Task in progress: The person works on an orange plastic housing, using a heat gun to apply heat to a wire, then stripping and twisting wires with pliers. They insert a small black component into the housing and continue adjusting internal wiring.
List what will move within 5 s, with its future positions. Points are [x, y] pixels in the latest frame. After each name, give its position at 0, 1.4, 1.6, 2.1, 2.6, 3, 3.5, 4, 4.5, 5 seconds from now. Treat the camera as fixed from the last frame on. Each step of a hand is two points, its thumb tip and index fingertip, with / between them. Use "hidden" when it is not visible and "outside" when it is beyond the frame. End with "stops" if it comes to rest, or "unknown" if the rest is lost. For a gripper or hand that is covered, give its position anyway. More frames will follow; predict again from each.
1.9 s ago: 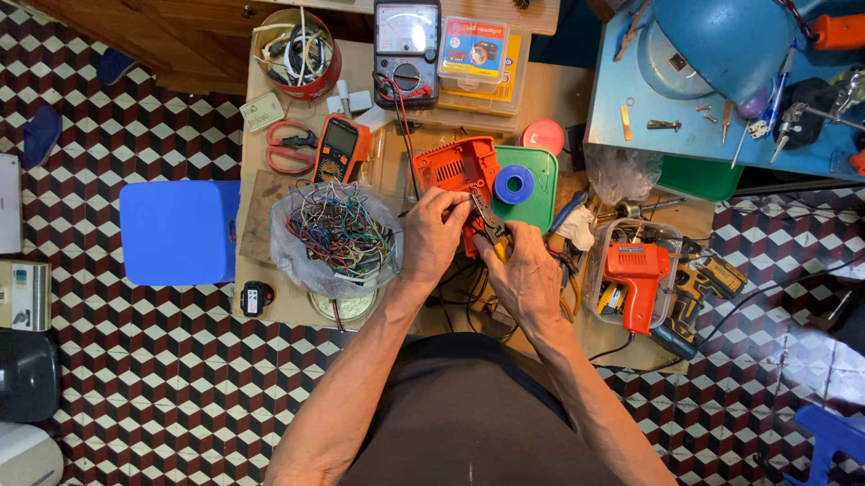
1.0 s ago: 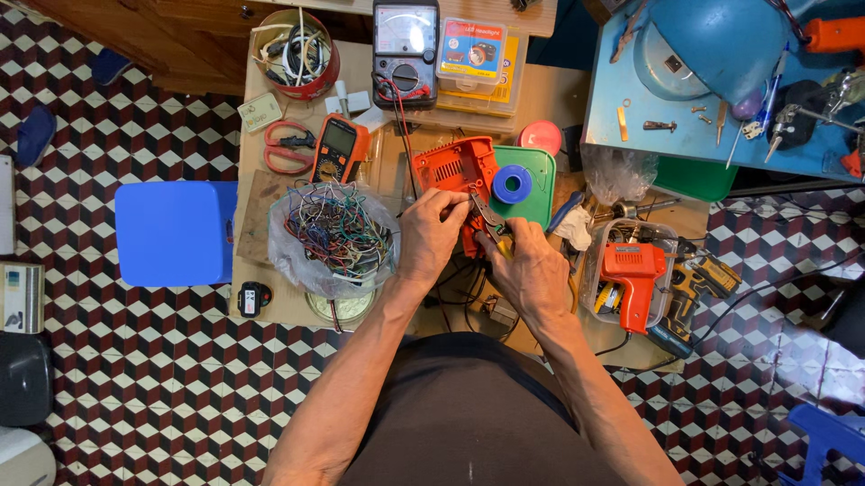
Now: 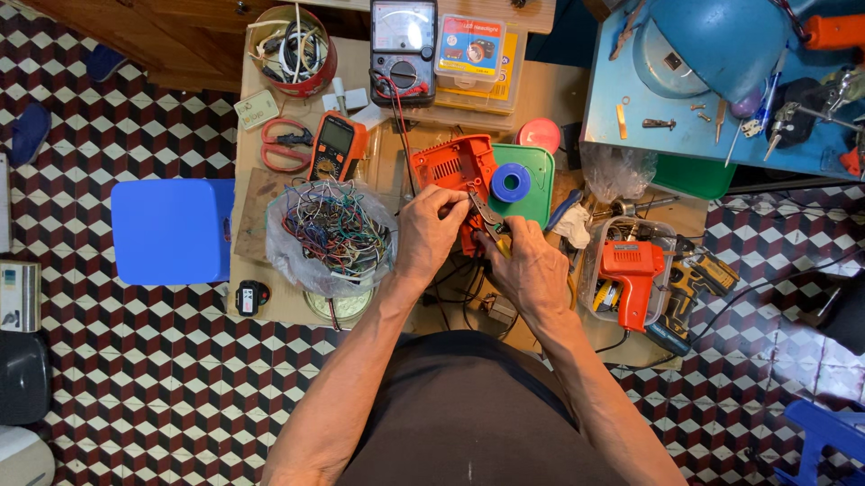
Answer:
yellow-handled wire stripper pliers: [491, 225] [490, 222] [492, 222] [489, 225] [705, 123] [561, 265] [558, 268] [556, 270] stops
right hand: [482, 240]/[508, 226] [491, 246]/[513, 224] [492, 244]/[513, 223] [481, 236]/[505, 226] [660, 135]/[669, 160] [545, 266]/[554, 278] [507, 205]/[498, 201] [498, 203]/[491, 209] [556, 238]/[546, 235] [542, 294]/[542, 290]

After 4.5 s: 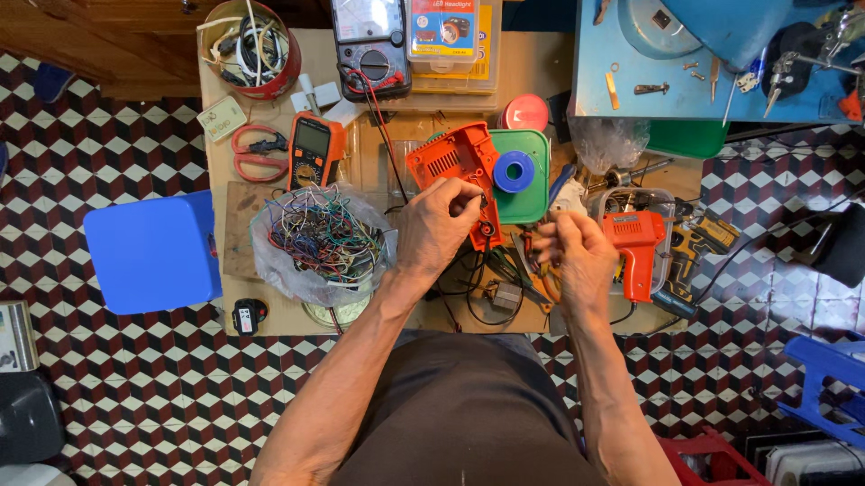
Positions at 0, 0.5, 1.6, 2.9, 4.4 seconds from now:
green-handled utility knife: [504, 267] [504, 267] [504, 267] [541, 301] [512, 264]
orange utility knife: [532, 289] [532, 264] [530, 271] hidden hidden
right hand: [563, 220]/[552, 216] [549, 271]/[548, 266] [548, 298]/[554, 295] [533, 264]/[523, 255] [504, 206]/[482, 195]

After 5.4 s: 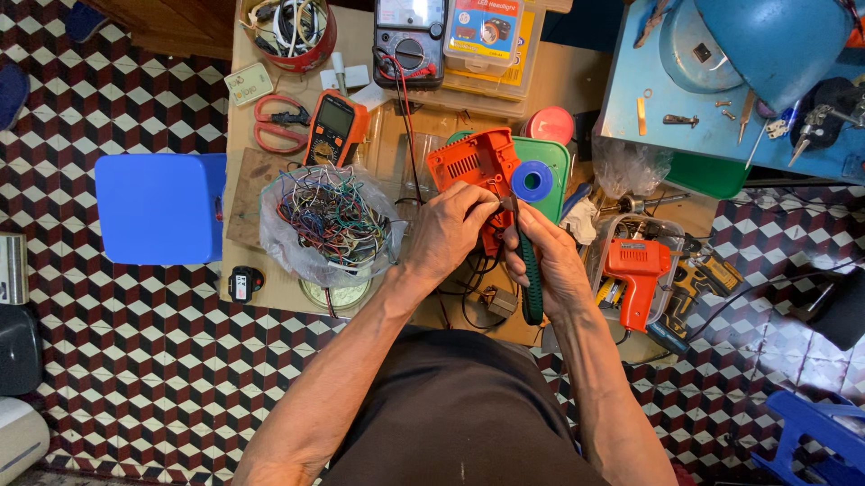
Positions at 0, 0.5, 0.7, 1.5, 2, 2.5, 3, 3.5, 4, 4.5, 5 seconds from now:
orange plastic housing half: [476, 163] [475, 160] [474, 159] [476, 160] [475, 160] [475, 159] [475, 162] [477, 158] [486, 164] [494, 175] [488, 179]
green-handled utility knife: [528, 267] [522, 267] [527, 267] [519, 275] [521, 273] [518, 273] [576, 275] [562, 297] stops
left hand: [492, 203]/[490, 199] [490, 200]/[488, 195] [490, 199]/[488, 196] [495, 204]/[488, 200] [495, 205]/[487, 200] [496, 206]/[487, 200] [493, 203]/[491, 197] [494, 202]/[490, 194] [471, 199]/[476, 186] [454, 246]/[452, 241] [471, 245]/[463, 235]
right hand: [526, 215]/[503, 199] [509, 219]/[501, 197] [516, 216]/[501, 198] [515, 217]/[502, 202] [520, 214]/[500, 197] [523, 210]/[502, 196] [575, 253]/[585, 238] [518, 209]/[508, 193] [568, 225]/[553, 228] [520, 235]/[531, 229] [515, 235]/[528, 233]

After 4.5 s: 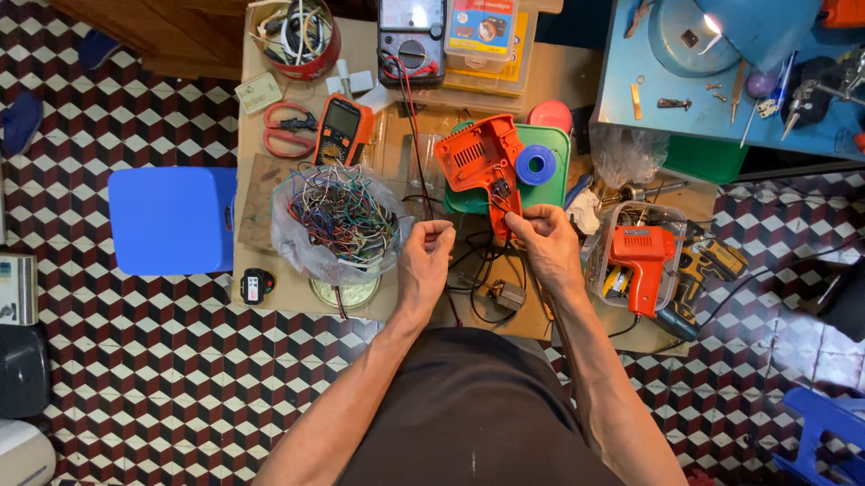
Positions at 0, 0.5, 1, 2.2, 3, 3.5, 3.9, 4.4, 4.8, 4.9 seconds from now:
plastic bag of tangled wires: [338, 220] [338, 220] [338, 220] [338, 220] [338, 220] [347, 227] [305, 229] [314, 235] [331, 235] [327, 240]
left hand: [450, 231]/[448, 228] [466, 229]/[458, 223] [481, 182]/[472, 176] [464, 189]/[455, 153] [367, 330]/[366, 332] [283, 218]/[277, 214] [276, 161]/[281, 157] [350, 237]/[336, 188] [368, 244]/[354, 212] [366, 251]/[353, 218]
right hand: [512, 215]/[522, 211] [507, 216]/[519, 214] [507, 215]/[522, 214] [510, 215]/[523, 213] [547, 216]/[551, 209] [523, 270]/[516, 278] [447, 270]/[466, 240] [556, 243]/[644, 223] [592, 224]/[648, 197] [587, 221]/[639, 191]

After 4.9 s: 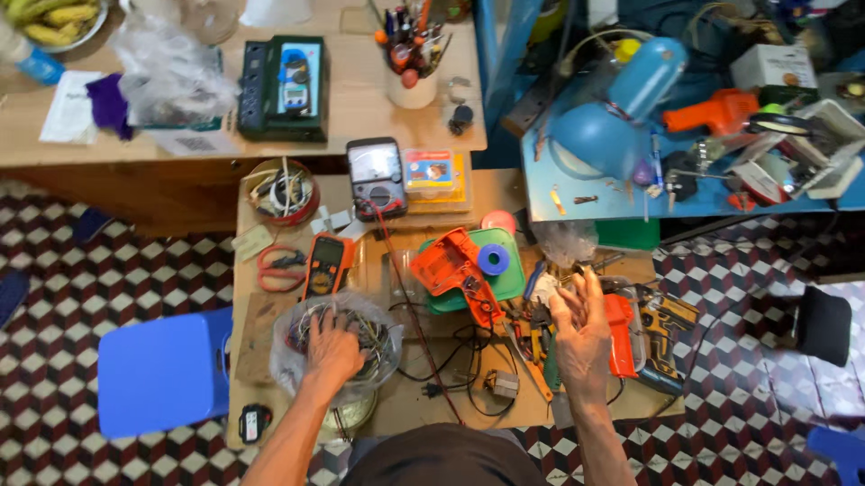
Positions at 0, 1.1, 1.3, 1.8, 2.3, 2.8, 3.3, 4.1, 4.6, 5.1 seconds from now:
plastic bag of tangled wires: [337, 347] [318, 355] [319, 365] [347, 298] [350, 325] [371, 332] [377, 331] [408, 304] [408, 304] [395, 332]
small black battery pack with white label: [254, 423] [254, 423] [254, 423] [254, 423] [254, 423] [278, 397] [357, 196] [453, 127] [439, 144] [439, 144]
left hand: [371, 351]/[356, 322] [311, 370]/[302, 367] [314, 390]/[322, 388] [349, 311]/[353, 315] [335, 390]/[330, 377] [295, 396]/[269, 382] [369, 206]/[349, 180] [466, 138]/[452, 88] [377, 255]/[366, 239] [396, 330]/[406, 315]
right hand: [560, 295]/[593, 265] [330, 378]/[317, 366] [311, 401]/[294, 384] [364, 300]/[353, 287] [378, 337]/[375, 302] [406, 382]/[409, 345] [421, 356]/[422, 332] [509, 297]/[504, 279] [542, 322]/[536, 316] [480, 377]/[479, 365]

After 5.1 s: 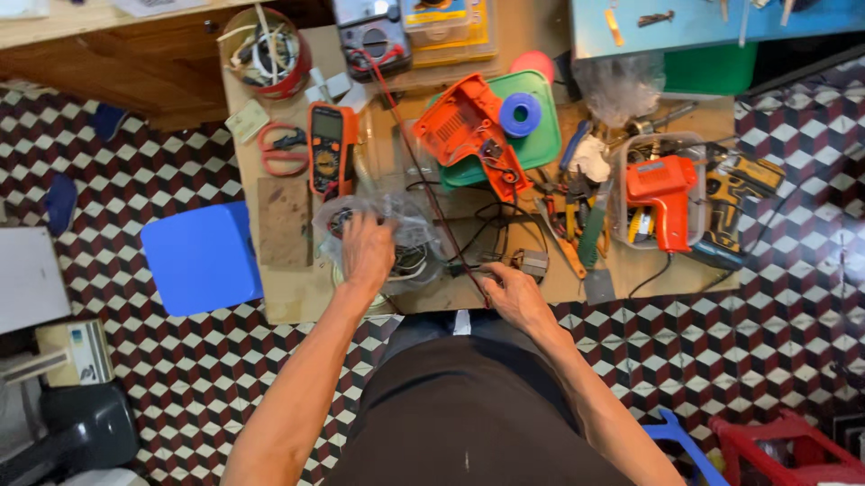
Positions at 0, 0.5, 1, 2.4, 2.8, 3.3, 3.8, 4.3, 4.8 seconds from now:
plastic bag of tangled wires: [383, 240] [355, 244] [356, 242] [338, 247] stops
soldering gun transformer with rods: [531, 263] [514, 261] [530, 269] [510, 204] [473, 160] [453, 129] [476, 124] [469, 130] [451, 139]
left hand: [386, 238]/[395, 220] [363, 258]/[361, 225] [362, 265]/[357, 226] [508, 252]/[495, 199] [486, 205]/[456, 155] [460, 165]/[416, 111] [486, 168]/[429, 93] [491, 172]/[443, 105] [466, 173]/[433, 117]
right hand: [484, 279]/[483, 266] [514, 281]/[522, 252] [530, 281]/[526, 260] [529, 220]/[515, 182] [498, 173]/[477, 138] [476, 136]/[461, 105] [496, 132]/[494, 83] [495, 145]/[495, 74] [477, 157]/[470, 79]

